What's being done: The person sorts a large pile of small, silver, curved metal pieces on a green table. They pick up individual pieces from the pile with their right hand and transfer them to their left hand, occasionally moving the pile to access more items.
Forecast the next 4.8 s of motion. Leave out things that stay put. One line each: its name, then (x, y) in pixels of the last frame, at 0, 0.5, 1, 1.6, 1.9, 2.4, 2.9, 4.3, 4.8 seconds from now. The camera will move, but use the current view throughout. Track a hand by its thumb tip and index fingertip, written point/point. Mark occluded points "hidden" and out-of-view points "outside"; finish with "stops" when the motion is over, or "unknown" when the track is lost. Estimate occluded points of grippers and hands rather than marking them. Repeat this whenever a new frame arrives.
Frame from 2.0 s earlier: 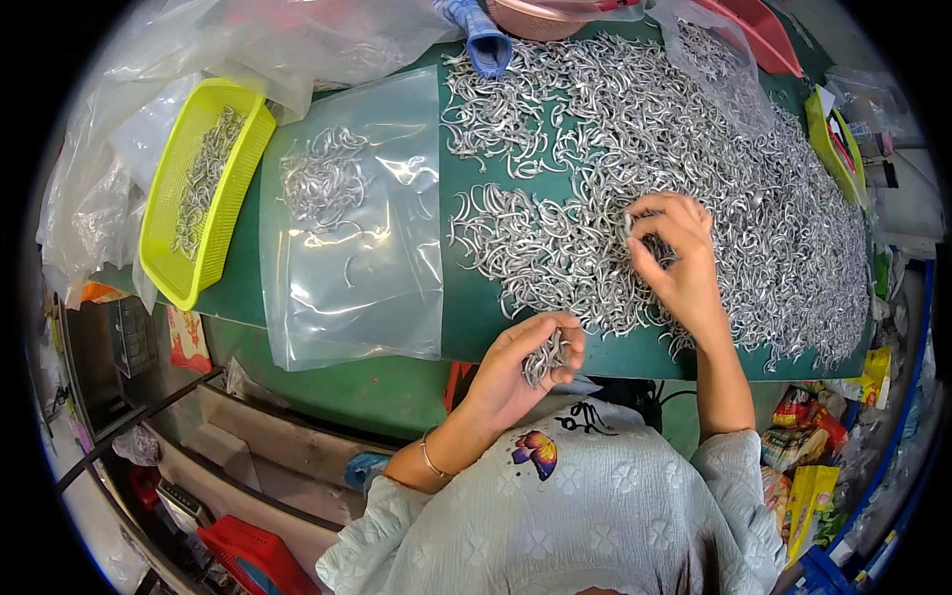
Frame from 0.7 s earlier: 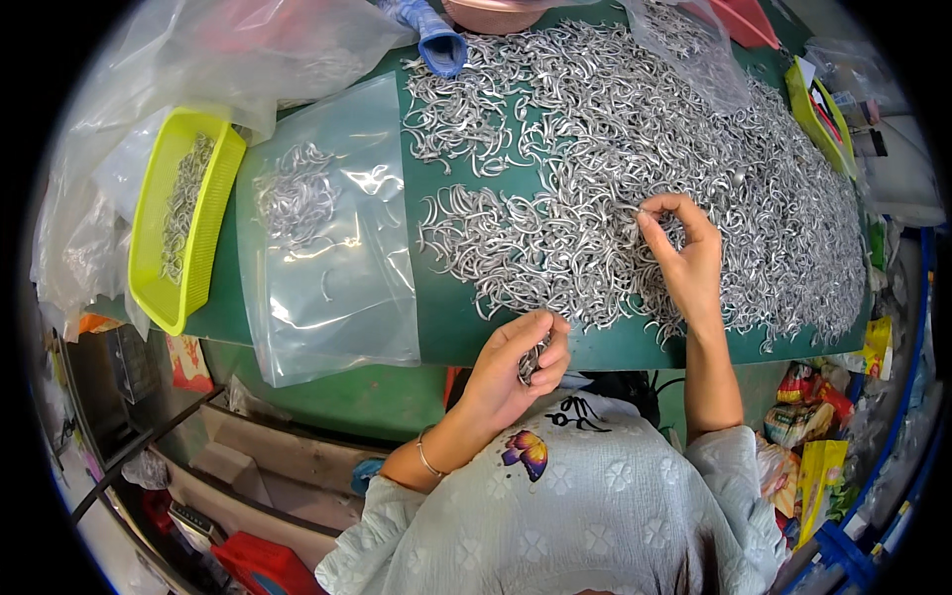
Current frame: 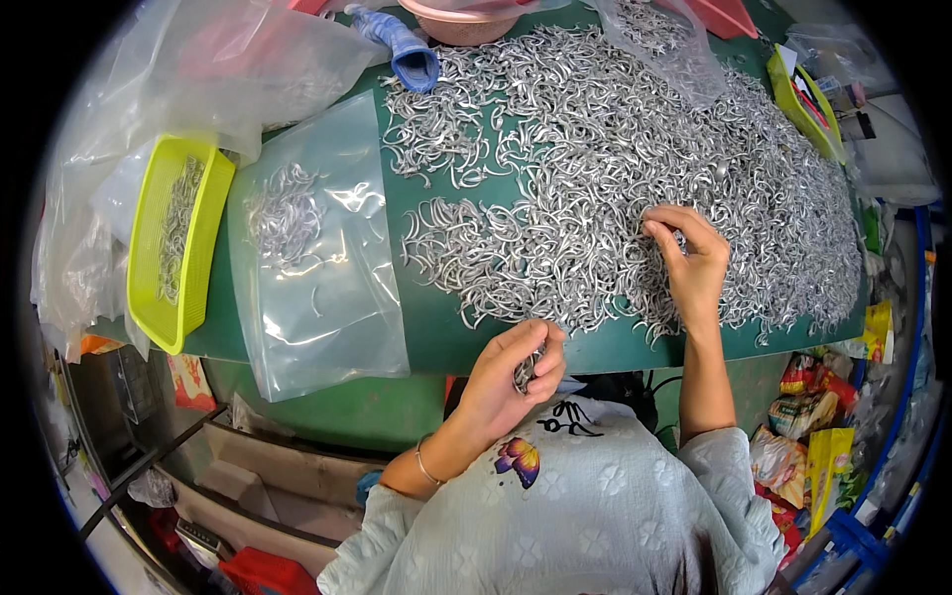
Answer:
handful of curved silver metal pieces: (527, 370) (561, 356) (560, 347) (553, 345) (546, 349) (545, 346) (545, 340) (493, 338) (501, 339)
curved silver metal piece: (644, 223) (630, 241) (615, 278) hidden hidden hidden hidden hidden hidden
curved silver metal piece: hidden hidden hidden hidden (571, 220) (602, 222) (596, 287) hidden hidden
left hand: (536, 324)/(560, 336) (562, 327)/(587, 309) (559, 312)/(584, 293) (558, 308)/(578, 290) (540, 303)/(574, 309) (538, 300)/(570, 312) (536, 296)/(569, 300) (493, 299)/(521, 289) (509, 313)/(526, 289)
right hand: (652, 223)/(652, 212) (630, 259)/(634, 247) (621, 285)/(626, 275) (599, 293)/(603, 279) (580, 234)/(582, 221) (602, 234)/(605, 222) (597, 292)/(591, 269) (504, 241)/(486, 212) (457, 135)/(458, 128)

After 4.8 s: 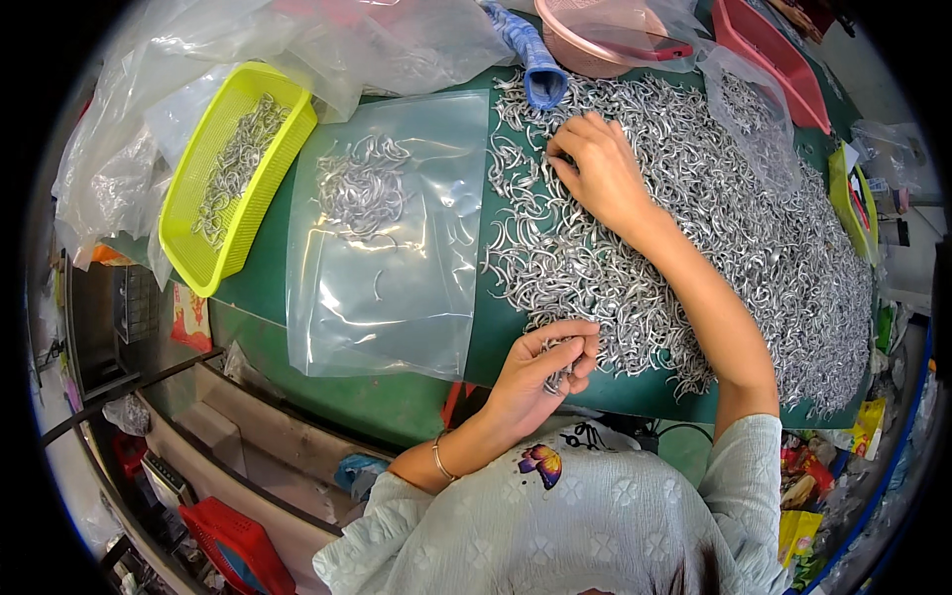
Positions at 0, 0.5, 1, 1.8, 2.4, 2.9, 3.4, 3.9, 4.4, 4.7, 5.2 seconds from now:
handful of curved silver metal pieces: (559, 367) (555, 350) (549, 369) (532, 341) (535, 362) (537, 367) (540, 363) (541, 355) (540, 357) (547, 363) (560, 355)
curved silver metal piece: (547, 155) (561, 210) hidden hidden hidden hidden hidden hidden hidden hidden hidden
curved silver metal piece: hidden hidden hidden hidden hidden hidden hidden hidden hidden (602, 216) (595, 290)
left hand: (574, 346)/(593, 326) (542, 309)/(570, 300) (552, 322)/(574, 347) (518, 301)/(541, 274) (539, 318)/(562, 313) (541, 322)/(564, 315) (540, 320)/(564, 310) (528, 305)/(556, 303) (531, 309)/(560, 326) (542, 317)/(570, 334) (551, 311)/(585, 296)
right hand: (556, 160)/(559, 154) (572, 229)/(566, 213) (590, 245)/(590, 231) (559, 263)/(562, 254) (558, 222)/(561, 212) (536, 210)/(538, 209) (547, 203)/(558, 198) (559, 243)/(557, 210) (618, 323)/(611, 291) (611, 224)/(618, 218) (608, 299)/(612, 289)

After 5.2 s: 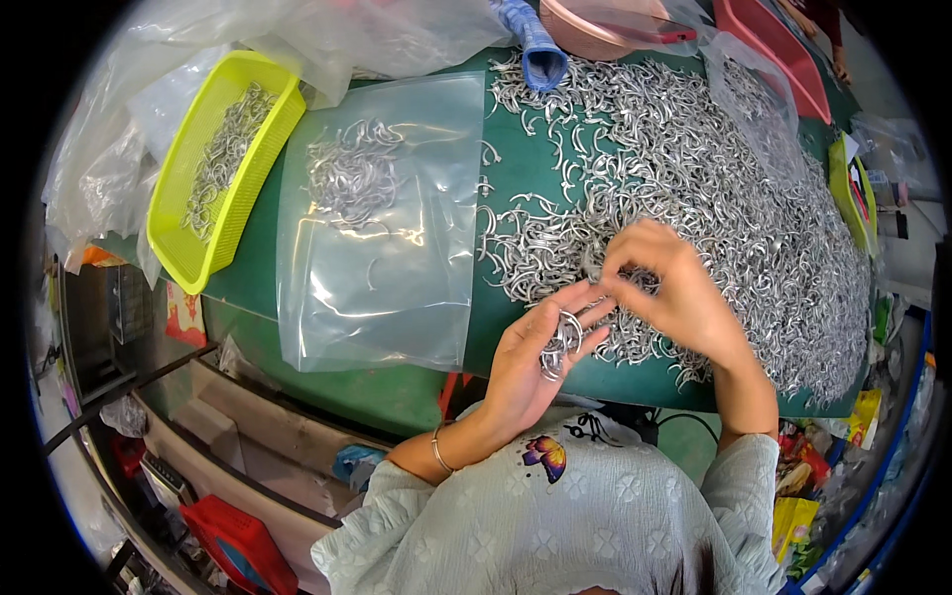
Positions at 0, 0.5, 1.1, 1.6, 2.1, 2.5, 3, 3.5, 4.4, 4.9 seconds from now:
handful of curved silver metal pieces: (561, 344) (562, 347) (562, 348) (562, 347) (565, 345) (562, 351) (559, 354) (572, 363) (545, 387) (545, 386)
curved silver metal piece: hidden hidden (583, 186) (628, 224) (620, 255) hidden hidden hidden hidden hidden
curved silver metal piece: hidden hidden hidden hidden hidden (573, 216) (610, 207) hidden hidden hidden
left hand: (551, 298)/(586, 282) (558, 312)/(585, 294) (556, 306)/(588, 298) (565, 315)/(587, 296) (564, 308)/(588, 285) (544, 300)/(589, 313) (549, 305)/(580, 315) (567, 317)/(595, 317) (547, 344)/(568, 343) (550, 345)/(568, 343)
right hand: (610, 286)/(615, 275) (609, 223)/(613, 211) (619, 209)/(598, 191) (638, 223)/(636, 219) (628, 259)/(630, 251) (585, 222)/(593, 213) (619, 219)/(616, 208) (612, 267)/(605, 241) (607, 268)/(608, 248) (665, 266)/(667, 254)

